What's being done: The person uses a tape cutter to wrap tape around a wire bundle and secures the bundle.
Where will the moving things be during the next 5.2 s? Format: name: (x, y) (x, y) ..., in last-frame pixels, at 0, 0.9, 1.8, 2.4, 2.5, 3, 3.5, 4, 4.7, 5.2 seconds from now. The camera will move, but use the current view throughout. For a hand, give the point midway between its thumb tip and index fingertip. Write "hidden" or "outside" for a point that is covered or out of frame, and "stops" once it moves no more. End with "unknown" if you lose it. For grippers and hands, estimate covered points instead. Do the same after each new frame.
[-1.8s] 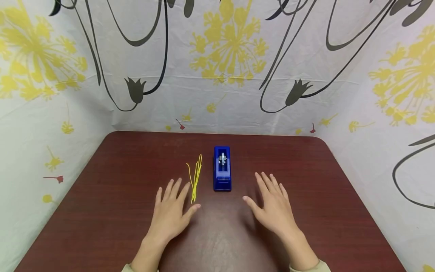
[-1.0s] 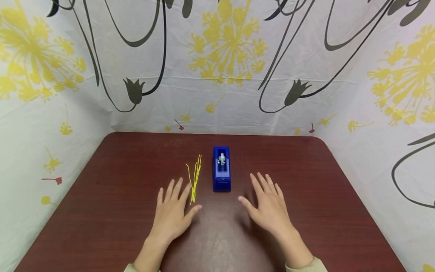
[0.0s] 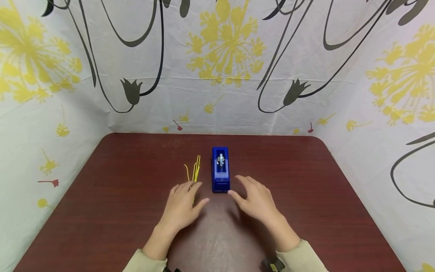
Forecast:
left hand: (209, 191) (217, 188) (221, 182) stops
right hand: (236, 184) (228, 181) (226, 180) (227, 178) (228, 178) (227, 177) (224, 175) (225, 175) (225, 179) (225, 183)

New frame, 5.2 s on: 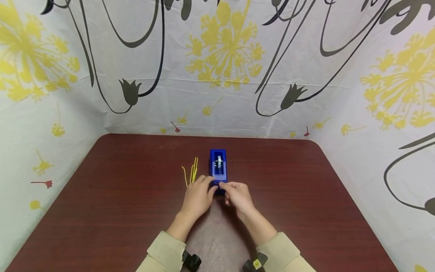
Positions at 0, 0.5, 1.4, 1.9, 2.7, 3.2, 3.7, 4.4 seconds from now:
clear tape strip: (220, 175) (220, 177) (220, 179) (220, 180) (220, 182) stops
right hand: (223, 185) (223, 191) (223, 195) (223, 197) (222, 200) (223, 201) (223, 203) (223, 205)

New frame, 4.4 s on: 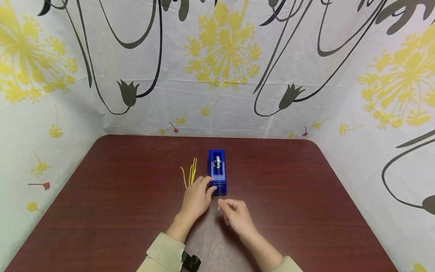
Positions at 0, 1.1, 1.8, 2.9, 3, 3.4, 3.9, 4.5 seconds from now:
clear tape strip: (220, 185) (219, 187) (219, 189) (220, 191) (220, 191) (219, 193) stops
right hand: (222, 205) (221, 209) (221, 211) (222, 216) (221, 217) (221, 220) (220, 222) (220, 224)

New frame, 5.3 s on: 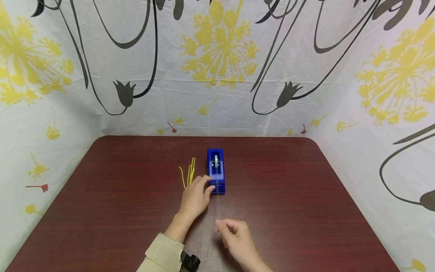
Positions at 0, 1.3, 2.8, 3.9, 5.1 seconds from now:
yellow wire bundle: (190, 180) (190, 180) (190, 180) (186, 184) (183, 192)
left hand: (217, 183) (217, 183) (192, 187) (182, 193) (181, 201)

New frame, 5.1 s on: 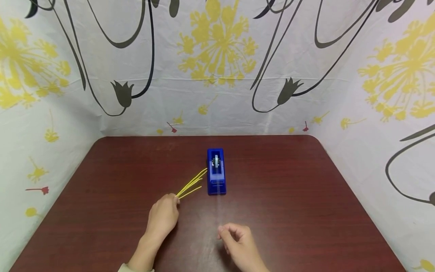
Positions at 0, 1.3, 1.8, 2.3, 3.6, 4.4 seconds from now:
yellow wire bundle: (182, 193) (186, 202) (199, 208) (208, 208) (225, 213) (230, 213)
left hand: (181, 202) (183, 211) (193, 218) (202, 218) (214, 222) (218, 221)
right hand: (223, 234) (229, 228) (227, 226) (227, 225) (223, 227) (221, 228)

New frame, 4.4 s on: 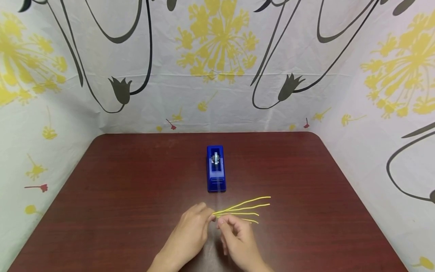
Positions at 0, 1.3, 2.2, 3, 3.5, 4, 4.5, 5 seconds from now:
right hand: (221, 226) (219, 223) (221, 219) (219, 227) (223, 212) (228, 217) stops

